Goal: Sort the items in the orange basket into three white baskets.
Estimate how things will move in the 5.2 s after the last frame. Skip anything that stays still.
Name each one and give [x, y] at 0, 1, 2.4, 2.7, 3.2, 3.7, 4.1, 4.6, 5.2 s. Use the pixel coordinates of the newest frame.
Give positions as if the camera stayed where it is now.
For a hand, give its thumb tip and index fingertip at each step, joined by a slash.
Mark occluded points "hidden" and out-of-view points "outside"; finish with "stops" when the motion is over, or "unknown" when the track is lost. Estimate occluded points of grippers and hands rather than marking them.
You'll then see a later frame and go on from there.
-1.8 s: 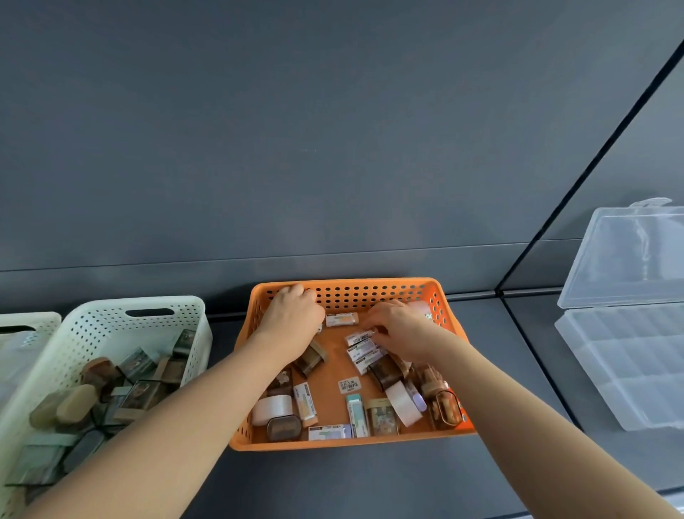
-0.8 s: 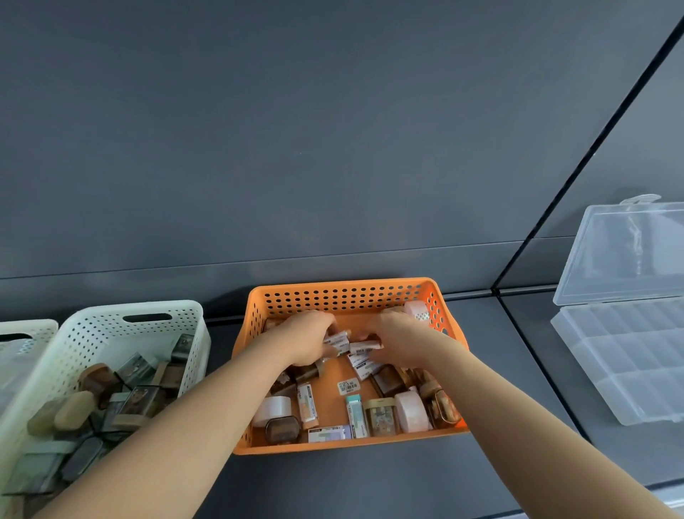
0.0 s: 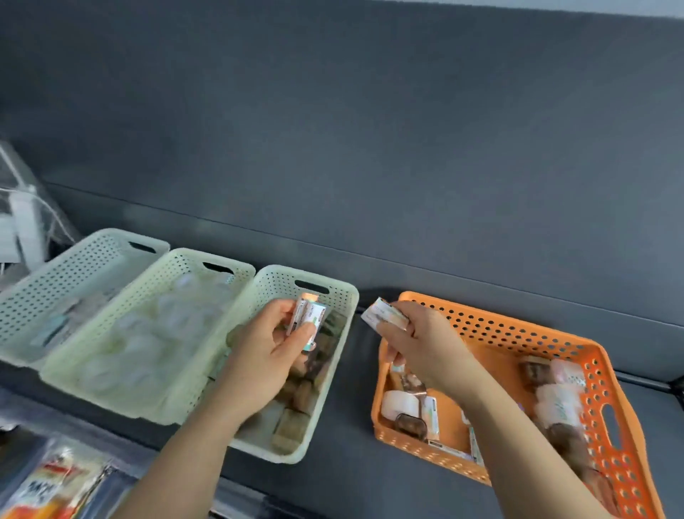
white sleeved erasers: [307, 318] [30, 301] hidden hidden hidden hidden hidden hidden hidden
bunch of white sleeved erasers: [384, 315] [96, 279] hidden hidden hidden hidden hidden hidden hidden
brown pencil sharpener: [428, 377] [428, 377] [428, 377] [444, 380] [477, 397] [419, 337] [430, 331] [303, 355] [291, 384]
brown pencil sharpener: [411, 382] [411, 382] [411, 382] [411, 382] [412, 378] [392, 324] [368, 334] [232, 350] hidden
brown pencil sharpener: hidden hidden [408, 336] [408, 336] [405, 334] [401, 332] [410, 334] [302, 355] hidden
left hand: [310, 325]/[311, 311] [50, 310]/[45, 302] [392, 346]/[398, 332] [416, 362]/[426, 346] [418, 394]/[422, 371] [404, 318]/[404, 302] [376, 325]/[377, 307] [249, 358]/[258, 330] [273, 349]/[284, 335]
right hand: [381, 322]/[382, 331] [86, 282]/[97, 273] [434, 382]/[431, 355] [440, 391]/[444, 366] [466, 411]/[473, 374] [411, 352]/[412, 328] [414, 347]/[425, 322] [285, 384]/[298, 352] [320, 383]/[329, 351]

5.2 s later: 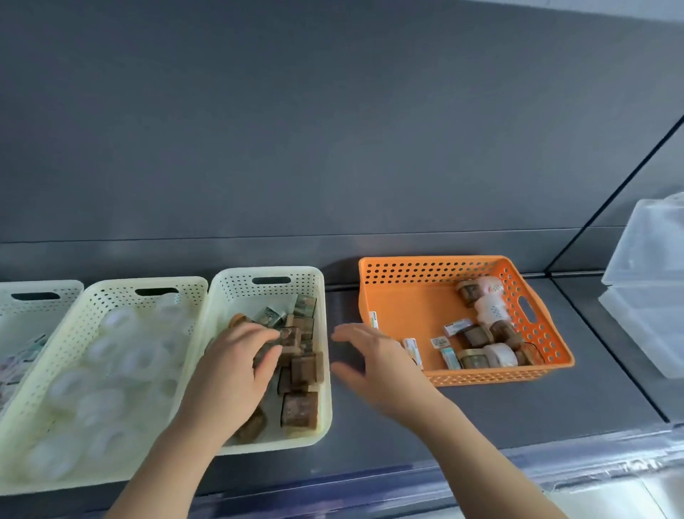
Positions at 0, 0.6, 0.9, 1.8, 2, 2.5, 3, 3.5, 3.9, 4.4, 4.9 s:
purple and white eraser: [458, 326] hidden hidden [484, 348] [471, 342] [439, 327] stops
clear tape roll: [500, 356] [500, 356] [500, 356] [468, 347] [457, 324] hidden hidden hidden hidden hidden hidden
clear tape roll: [489, 287] [489, 287] [489, 287] [489, 287] [489, 287] [489, 287] [489, 287] [489, 287] [494, 293] [489, 306] [479, 312]
clear tape roll: [489, 306] [489, 306] [489, 306] [489, 306] [489, 306] [489, 306] [489, 306] [482, 308] [477, 314] [466, 318] [454, 307]
clear tape roll: [494, 319] [494, 319] [494, 319] [494, 319] [494, 319] [494, 319] [494, 319] [489, 321] [460, 347] stops
olive-brown pencil sharpener: [506, 333] [506, 333] [501, 333] [489, 335] [464, 308] [443, 302] hidden hidden hidden hidden hidden
left hand: [277, 345]/[280, 330] [514, 327]/[514, 309] [529, 349]/[531, 338] [481, 328]/[491, 313] [482, 314]/[483, 294] [457, 304]/[462, 295] [477, 309]/[480, 308] [491, 308]/[497, 302] [505, 296]/[500, 276] [464, 305]/[466, 292] [455, 309]/[450, 309]
right hand: [333, 358]/[329, 329] [536, 329]/[530, 302] [536, 323]/[527, 304] [540, 321]/[530, 306] [540, 323]/[530, 306] [520, 318]/[513, 300] [526, 307]/[517, 291] [531, 303]/[529, 287] [530, 300]/[528, 285] [504, 297]/[493, 283] [477, 315]/[464, 298]

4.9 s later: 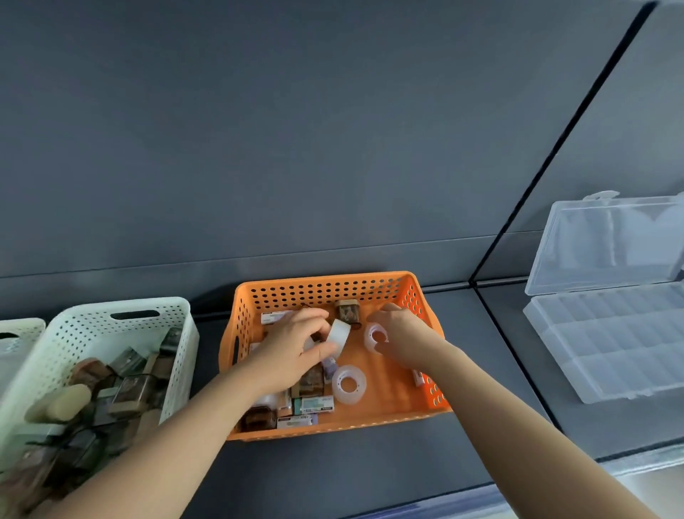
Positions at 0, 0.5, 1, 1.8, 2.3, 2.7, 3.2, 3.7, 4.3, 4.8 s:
clear tape roll: hidden hidden [291, 350] [291, 350] [291, 350] [299, 347] [297, 332] [18, 389] outside hidden
clear tape roll: [376, 337] [266, 329] outside outside hidden hidden hidden hidden hidden hidden
clear tape roll: [337, 338] [189, 363] outside hidden hidden hidden hidden hidden hidden hidden
clear tape roll: [348, 384] [348, 384] [348, 384] [348, 384] [347, 384] [346, 385] [347, 367] [182, 347] outside outside
left hand: [335, 341]/[332, 341] [202, 377]/[166, 345] outside outside [134, 376]/[147, 346] [293, 344]/[309, 318] [293, 322]/[295, 318] outside/[1, 370] outside outside
right hand: [375, 340]/[366, 320] [283, 307]/[259, 326] outside outside [249, 386]/[257, 344] [340, 388]/[352, 345] [339, 382]/[345, 357] [183, 358]/[185, 330] outside outside/[20, 350]

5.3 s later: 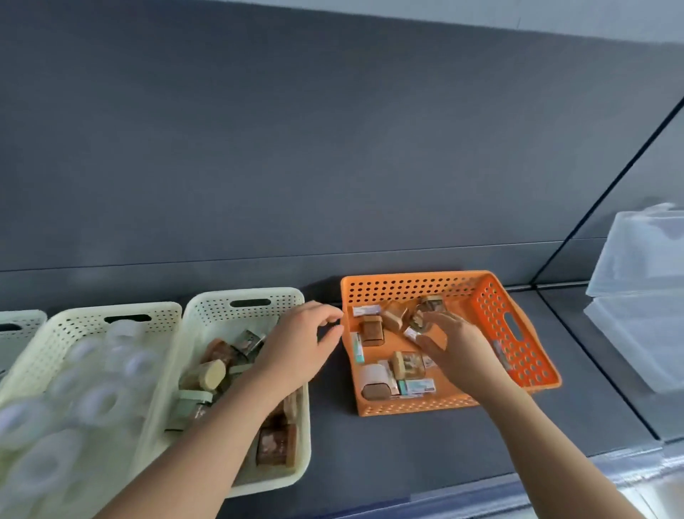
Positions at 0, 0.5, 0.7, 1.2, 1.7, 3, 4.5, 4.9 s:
clear tape roll: [373, 376] [373, 376] [373, 376] [373, 376] [373, 376] [373, 376] hidden [378, 355]
yellow-lidded pencil sharpener: [407, 365] [407, 365] [407, 365] [407, 365] [407, 365] [443, 299] [419, 320] [426, 319]
brown pencil sharpener: [372, 330] [381, 328] [382, 329] [277, 329] [228, 366] hidden hidden hidden
olive-brown pencil sharpener: [420, 319] [423, 316] [427, 324] [367, 305] [287, 335] hidden hidden hidden
brown pencil sharpener with beige lid: [433, 307] [433, 307] [433, 307] [433, 307] [433, 307] [434, 314] [424, 325] [431, 324]
left hand: [341, 322]/[345, 308] [386, 332]/[389, 301] [385, 332]/[388, 302] [284, 327]/[269, 301] [233, 370]/[237, 341] [408, 327]/[395, 296] [397, 393]/[392, 373] [384, 342]/[379, 332]
right hand: [415, 335]/[420, 312] [423, 322]/[420, 307] [430, 325]/[419, 308] [375, 310]/[369, 284] [287, 335]/[284, 308] [439, 311]/[442, 310] [421, 339]/[427, 340] [428, 337]/[428, 335]

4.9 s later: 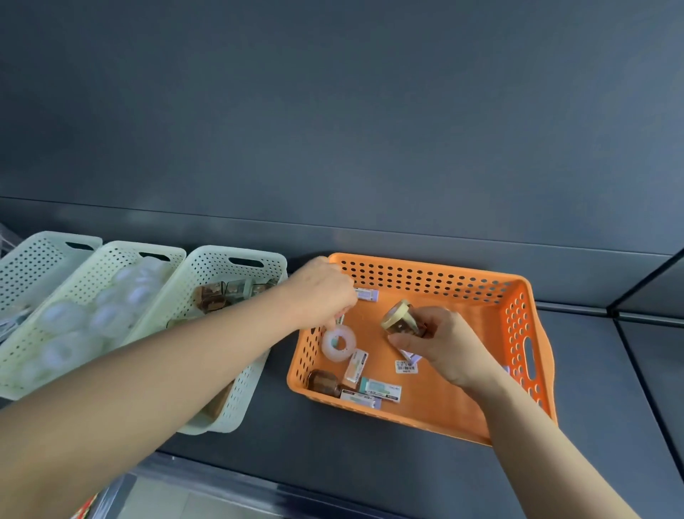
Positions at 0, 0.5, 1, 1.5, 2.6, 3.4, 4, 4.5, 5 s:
orange and white eraser: [355, 368] [355, 368] [355, 368] [355, 368] [355, 368] [355, 368] [355, 368] [349, 321] [164, 288]
purple and white eraser: [411, 355] [411, 355] [411, 355] [411, 355] [411, 355] [411, 355] [372, 355] [364, 314] [192, 282]
clear tape roll: [339, 342] [355, 339] [355, 339] [355, 339] [355, 339] [366, 339] [330, 323] [269, 330] [34, 321]
dark brown pencil sharpener: [325, 383] [325, 383] [329, 371] [333, 318] [194, 289] hidden hidden hidden hidden
yellow-lidded pencil sharpener: [399, 318] [397, 319] [401, 321] [399, 311] [226, 280] hidden hidden hidden hidden
tan-lidded pencil sharpener: hidden hidden hidden [333, 338] [197, 302] hidden hidden hidden hidden
brown pencil sharpener with beige lid: [414, 325] [413, 326] [416, 328] [416, 317] [247, 283] hidden hidden hidden hidden
left hand: [347, 331]/[344, 318] [340, 353]/[333, 329] [344, 382]/[341, 342] [342, 338]/[354, 293] [199, 291]/[202, 271] [365, 341]/[384, 317] [336, 327]/[327, 310] [271, 324]/[262, 318] [65, 331]/[56, 332]
right hand: [392, 339]/[393, 337] [387, 337]/[389, 335] [391, 339]/[392, 339] [388, 326]/[389, 322] [237, 277]/[251, 258] [414, 344]/[415, 325] [367, 366]/[365, 353] [346, 322]/[361, 329] [158, 283]/[193, 291]

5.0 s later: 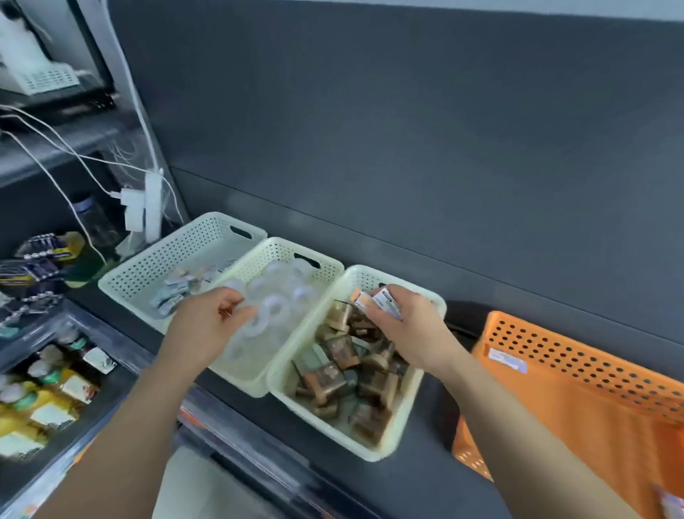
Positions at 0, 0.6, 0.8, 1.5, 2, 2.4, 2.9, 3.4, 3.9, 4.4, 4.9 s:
orange and white eraser: [361, 301] [213, 259] [188, 266] hidden hidden hidden hidden hidden hidden hidden hidden
teal and white eraser: [529, 474] [529, 474] [529, 474] [529, 474] [529, 474] [529, 474] [535, 452] [508, 446] [508, 420] [447, 349] [440, 350]
purple and white eraser: [510, 475] [510, 475] [510, 475] [510, 475] [510, 475] [510, 475] [510, 475] [503, 475] [525, 449] [467, 345] [457, 350]
purple and white eraser: [386, 303] [239, 259] [209, 258] hidden hidden hidden hidden hidden hidden hidden hidden
purple and white eraser: [671, 505] [671, 505] [671, 505] [671, 505] [671, 505] [663, 507] [631, 495] [574, 474] [559, 437] [490, 369] [506, 380]
purple and white eraser: [508, 361] [508, 361] [508, 361] [508, 361] [508, 361] [508, 361] [508, 361] [508, 361] [508, 361] [493, 357] [519, 377]
left hand: [253, 310]/[244, 309] [171, 300]/[170, 297] [154, 297]/[150, 298] [191, 270]/[193, 266] [403, 340]/[411, 333] [560, 469]/[565, 445] [550, 468]/[549, 455] [518, 488]/[508, 456] [534, 451]/[526, 439] [486, 366]/[471, 349] [478, 373]/[446, 359]
right hand: [363, 295]/[375, 309] [214, 256]/[242, 274] [205, 264]/[215, 268] [234, 263]/[246, 245] [478, 391]/[486, 371] [662, 506]/[672, 501] [651, 493]/[651, 489] [596, 477]/[591, 467] [585, 440]/[576, 430] [509, 365]/[497, 352] [514, 391]/[511, 367]

